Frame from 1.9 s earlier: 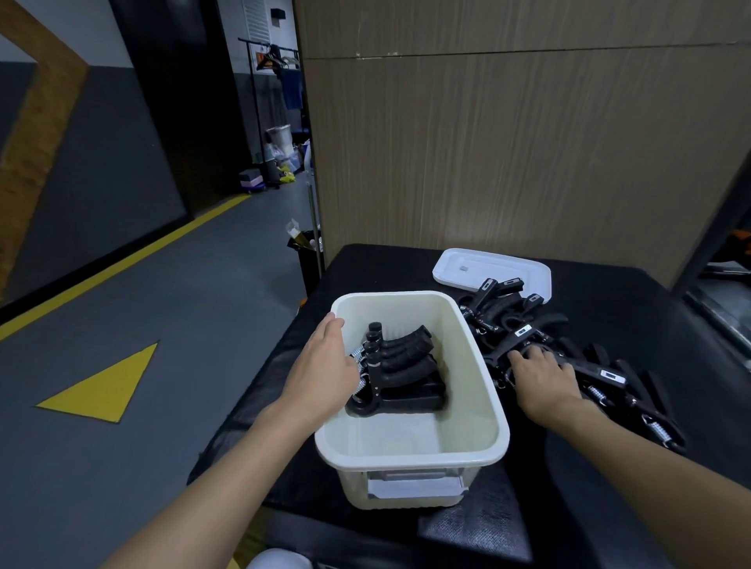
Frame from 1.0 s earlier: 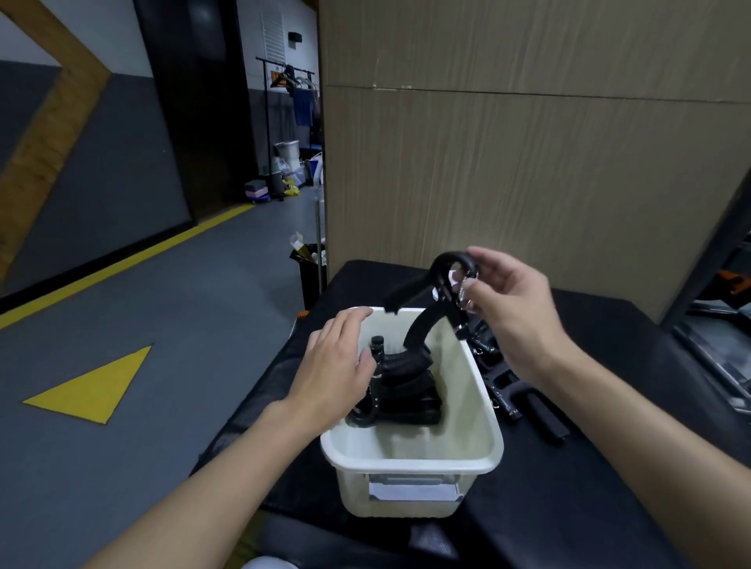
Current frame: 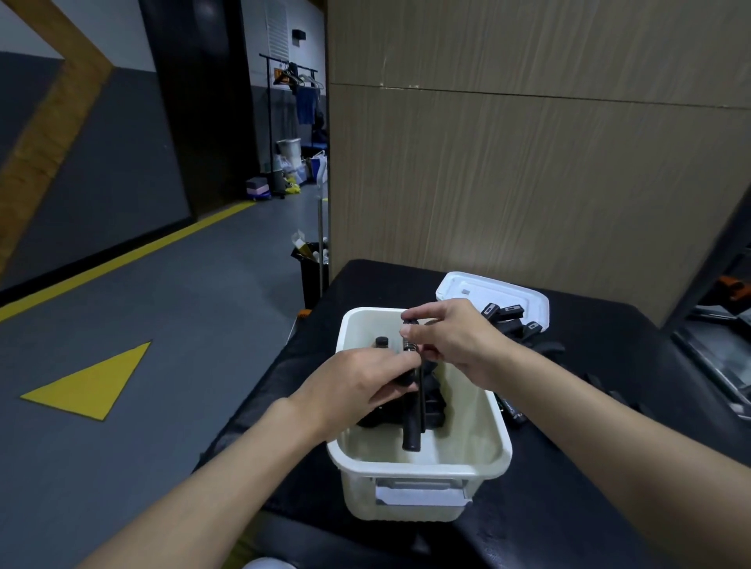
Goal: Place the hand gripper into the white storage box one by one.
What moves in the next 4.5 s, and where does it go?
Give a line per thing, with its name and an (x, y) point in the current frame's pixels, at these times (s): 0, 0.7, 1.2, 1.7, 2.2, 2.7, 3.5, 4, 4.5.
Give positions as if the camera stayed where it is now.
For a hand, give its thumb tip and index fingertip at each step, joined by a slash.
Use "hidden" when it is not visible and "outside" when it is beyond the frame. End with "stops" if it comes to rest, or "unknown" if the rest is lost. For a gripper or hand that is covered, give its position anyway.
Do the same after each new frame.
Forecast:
black hand gripper: (413, 385) (404, 384) (397, 399) (395, 402) (388, 404) (388, 401) (393, 400) (398, 406) (398, 406)
left hand: (414, 381)/(415, 365) (403, 371)/(387, 368) (385, 390)/(374, 382) (375, 376)/(379, 367) (369, 369)/(374, 370) (350, 371)/(380, 364) (354, 355)/(361, 322) (353, 372)/(351, 352) (351, 370)/(349, 329)
right hand: (402, 329)/(400, 320) (439, 387)/(442, 391) (425, 401)/(429, 399) (423, 389)/(417, 379) (403, 420)/(402, 375) (409, 416)/(406, 378) (402, 397)/(412, 372) (511, 359)/(519, 368) (513, 421)/(517, 407)

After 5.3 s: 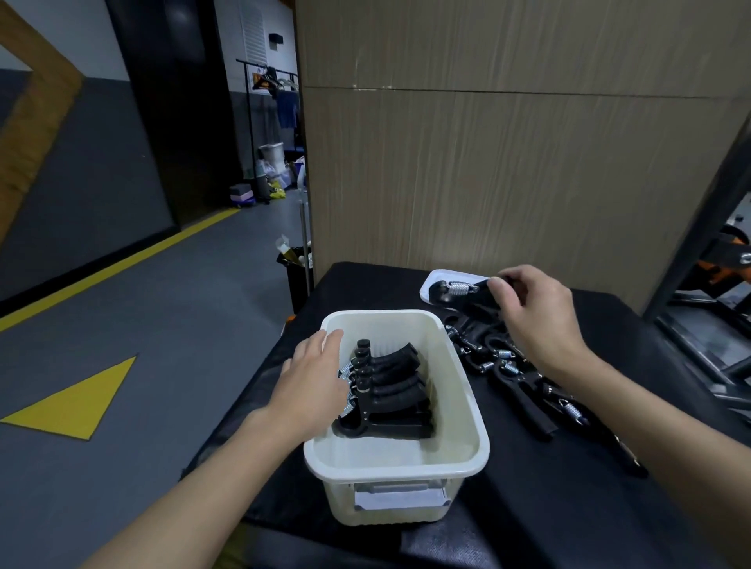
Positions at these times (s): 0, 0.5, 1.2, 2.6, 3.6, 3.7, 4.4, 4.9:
black hand gripper: (472, 298) (398, 351) (385, 382) (375, 421) (385, 417) stops
black hand gripper: (520, 393) (520, 393) (520, 393) (520, 393) (515, 380) (518, 387) (523, 397) (514, 412)
left hand: (334, 373)/(338, 327) (356, 359)/(351, 304) (364, 360)/(371, 358) (332, 368)/(335, 343) (337, 373)/(337, 352) (338, 373)/(339, 352) (347, 378)/(351, 361) (342, 380)/(349, 362)
right hand: (495, 277)/(494, 282) (405, 294)/(412, 308) (395, 375)/(400, 366) (389, 415)/(394, 406) (511, 382)/(518, 377) (514, 411)/(529, 397) (524, 425)/(539, 426) (503, 440)/(525, 439)

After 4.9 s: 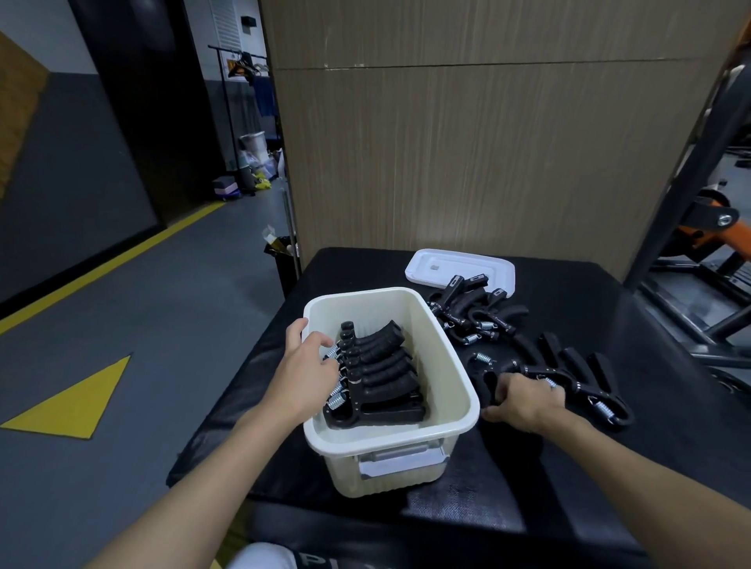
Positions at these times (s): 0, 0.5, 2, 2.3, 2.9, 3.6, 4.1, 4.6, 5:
white storage box: (387, 387) (389, 386) (389, 386) (389, 386) (389, 386) (389, 386) (389, 385) (406, 369) (410, 368)
black hand gripper: (493, 378) (472, 287) (370, 412) (368, 413) (377, 412) (373, 410) (423, 369) stops
left hand: (325, 358)/(331, 341) (324, 353)/(326, 335) (318, 346)/(320, 338) (308, 352)/(304, 318) (309, 356)/(306, 316) (316, 355)/(309, 317) (316, 323)/(318, 310) (327, 335)/(302, 336) (324, 353)/(302, 360)
right hand: (485, 406)/(505, 403) (483, 283)/(475, 276) (382, 413)/(392, 405) (380, 406)/(392, 397) (402, 402)/(398, 378) (385, 384)/(403, 365) (465, 379)/(475, 395) (501, 321)/(504, 331) (483, 316)/(475, 305)

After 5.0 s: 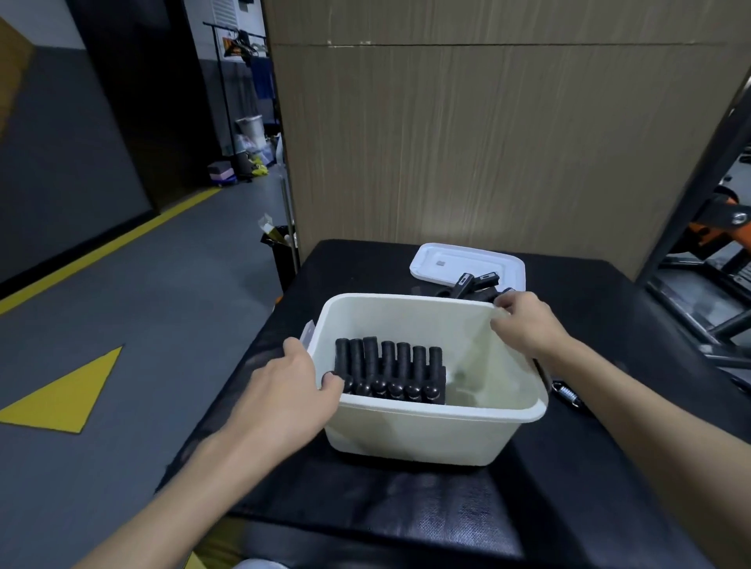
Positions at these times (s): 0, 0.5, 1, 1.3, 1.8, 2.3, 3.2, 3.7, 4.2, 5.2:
black hand gripper: (568, 394) (568, 394) (568, 367) (563, 372) (565, 366) (603, 277) (465, 354) (452, 377) stops
left hand: (327, 364)/(303, 372) (358, 338)/(346, 320) (361, 347)/(350, 313) (357, 350)/(340, 307) (356, 353)/(343, 313) (354, 352)/(344, 316) (350, 349)/(344, 316) stops
right hand: (500, 321)/(490, 308) (553, 335)/(553, 340) (535, 392)/(540, 375) (538, 406)/(543, 383) (554, 363)/(559, 378) (607, 273)/(614, 279) (456, 364)/(485, 338) (449, 401)/(459, 372) (459, 402)/(465, 387) (444, 409)/(449, 394)

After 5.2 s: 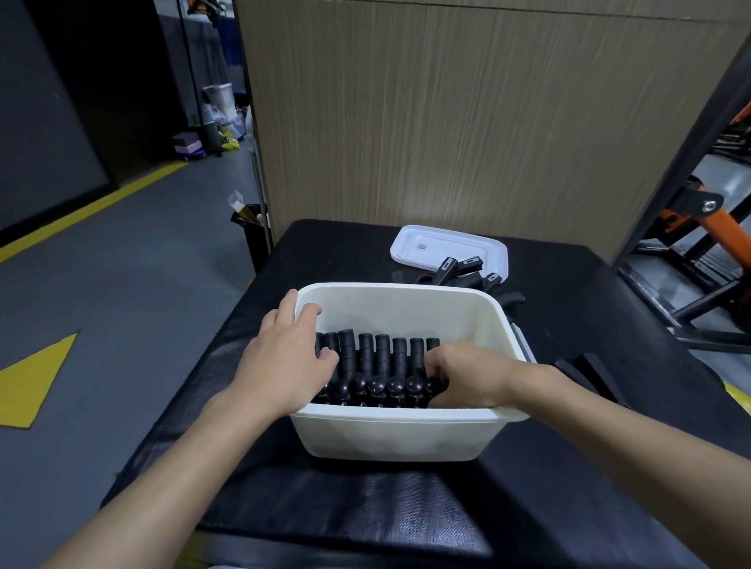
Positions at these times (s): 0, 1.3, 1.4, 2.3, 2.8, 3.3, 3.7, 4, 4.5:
black hand gripper: (593, 379) (581, 395) (570, 398) (503, 291) (466, 365) (460, 370) stops
right hand: (427, 405)/(432, 388) (566, 426)/(566, 406) (555, 426)/(556, 408) (495, 276)/(496, 266) (459, 361)/(464, 351) (465, 391)/(466, 374) (468, 389)/(464, 377) (464, 398)/(464, 384) (454, 403)/(459, 385)

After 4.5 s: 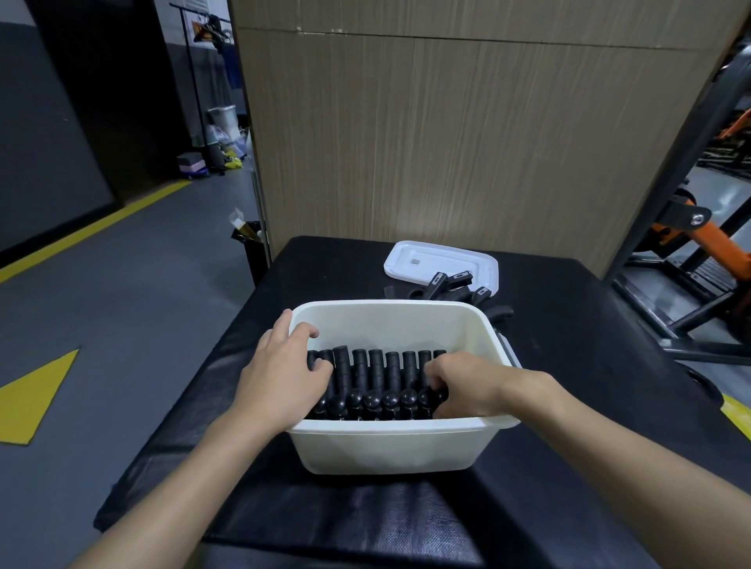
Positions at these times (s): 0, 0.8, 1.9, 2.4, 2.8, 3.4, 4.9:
black hand gripper: (489, 305) (487, 302) (522, 290) (491, 263) (425, 281) (431, 310) (462, 373)
left hand: (317, 351)/(314, 325) (316, 353)/(316, 325) (316, 356)/(314, 331) (318, 355)/(316, 329) (377, 315)/(376, 248) (406, 336)/(416, 306) (322, 345)/(322, 321)
right hand: (439, 413)/(443, 395) (483, 300)/(479, 296) (504, 306)/(524, 302) (485, 283)/(489, 235) (439, 313)/(421, 258) (470, 303)/(459, 303) (473, 397)/(474, 398)

